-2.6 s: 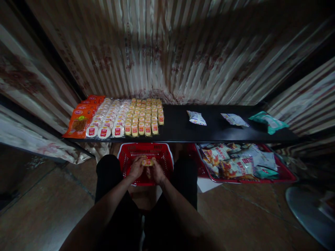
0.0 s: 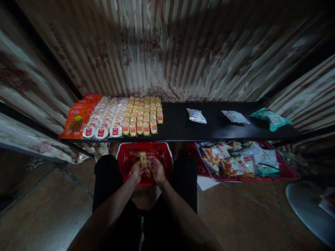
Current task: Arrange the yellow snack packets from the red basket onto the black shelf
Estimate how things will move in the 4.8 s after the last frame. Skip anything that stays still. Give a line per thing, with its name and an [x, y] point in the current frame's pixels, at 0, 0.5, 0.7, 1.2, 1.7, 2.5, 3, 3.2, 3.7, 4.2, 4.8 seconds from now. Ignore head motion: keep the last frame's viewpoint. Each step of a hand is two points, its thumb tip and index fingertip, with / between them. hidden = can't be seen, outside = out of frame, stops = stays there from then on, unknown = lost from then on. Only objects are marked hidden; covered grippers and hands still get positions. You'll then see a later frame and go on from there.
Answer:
yellow snack packet with red label: [143, 160] [143, 161] [143, 161] [144, 160] [148, 158] [150, 156] [152, 154] [152, 155] [155, 154] [160, 148] [164, 135]
left hand: [141, 162]/[143, 161] [141, 164]/[142, 162] [141, 164]/[143, 161] [145, 161]/[144, 160] [146, 161]/[147, 159] [149, 158]/[148, 159] [151, 159]/[150, 157] [152, 158]/[151, 157] [152, 158]/[154, 156] [156, 152]/[158, 149] [160, 143]/[163, 140]
right hand: [154, 158]/[151, 158] [152, 158]/[150, 157] [152, 158]/[149, 158] [148, 160]/[147, 161] [147, 161]/[148, 160] [152, 159]/[150, 158] unknown

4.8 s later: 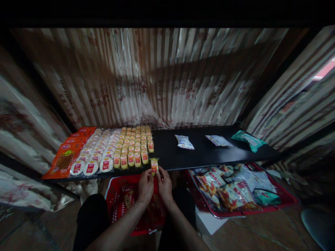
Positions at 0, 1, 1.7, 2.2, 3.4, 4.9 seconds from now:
yellow snack packet with red label: [154, 166] [153, 154] [152, 153] [151, 152] stops
left hand: [151, 175]/[153, 171] [154, 165]/[156, 159] [156, 162]/[157, 156] [156, 159]/[156, 154] [156, 157]/[154, 152] [157, 158]/[152, 151]
right hand: [158, 171]/[157, 167] [156, 160]/[156, 155] [155, 157]/[155, 152] [155, 157]/[154, 153] [154, 152]/[153, 147] [151, 148]/[152, 143]

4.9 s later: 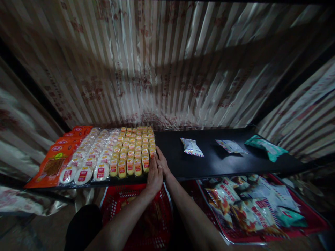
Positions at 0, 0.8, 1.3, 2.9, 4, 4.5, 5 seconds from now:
left hand: [160, 166]/[154, 157] [162, 171]/[158, 161] [162, 182]/[158, 172] [136, 221]/[137, 220] [135, 219]/[135, 218] unknown
right hand: [153, 153]/[154, 147] [157, 156]/[157, 150] [160, 164]/[159, 159] unknown

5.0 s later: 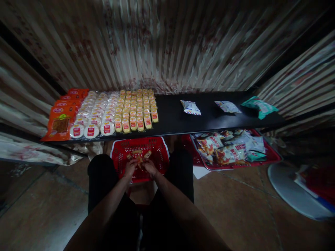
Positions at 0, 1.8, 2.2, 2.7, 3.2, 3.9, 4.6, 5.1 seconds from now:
yellow snack packet with red label: [140, 160] [143, 157] [144, 155] [145, 155] [146, 156] [147, 156] [146, 154] [143, 153]
left hand: [138, 163]/[138, 161] [140, 158]/[139, 157] [143, 160]/[140, 157] [144, 161]/[143, 159] [146, 161]/[144, 160] [146, 162]/[144, 160] [146, 161]/[144, 157] [143, 160]/[144, 157]
right hand: [140, 161]/[140, 159] [145, 157]/[145, 154] [145, 157]/[146, 152] [144, 157]/[145, 153] [146, 158]/[146, 154] [147, 158]/[146, 154] [147, 157]/[148, 154] [149, 156]/[148, 154]

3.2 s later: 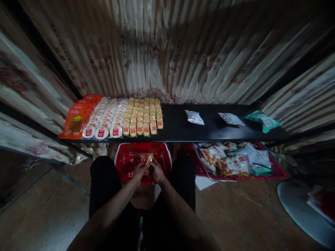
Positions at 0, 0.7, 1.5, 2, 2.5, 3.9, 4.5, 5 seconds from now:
yellow snack packet with red label: [149, 160] [150, 160] [150, 159] [147, 157] [146, 158] [152, 155] [159, 151] [163, 144]
right hand: [149, 162]/[150, 159] [150, 162]/[150, 159] [151, 160]/[151, 159] [152, 161]/[151, 158] [152, 161]/[151, 158] [152, 159]/[152, 158] [159, 156]/[160, 152] [163, 149]/[163, 145]

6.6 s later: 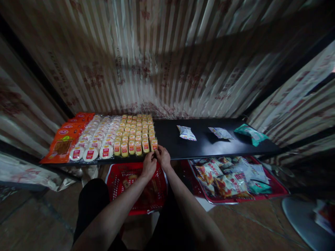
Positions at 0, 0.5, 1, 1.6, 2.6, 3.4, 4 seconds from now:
yellow snack packet with red label: [154, 146] [153, 144] [153, 144] [153, 144] [152, 139] stops
right hand: [157, 150]/[156, 146] [156, 149]/[155, 146] [156, 151]/[155, 145] [156, 151]/[155, 144] [157, 140]/[154, 137] [156, 133]/[154, 131] [162, 140]/[160, 138]

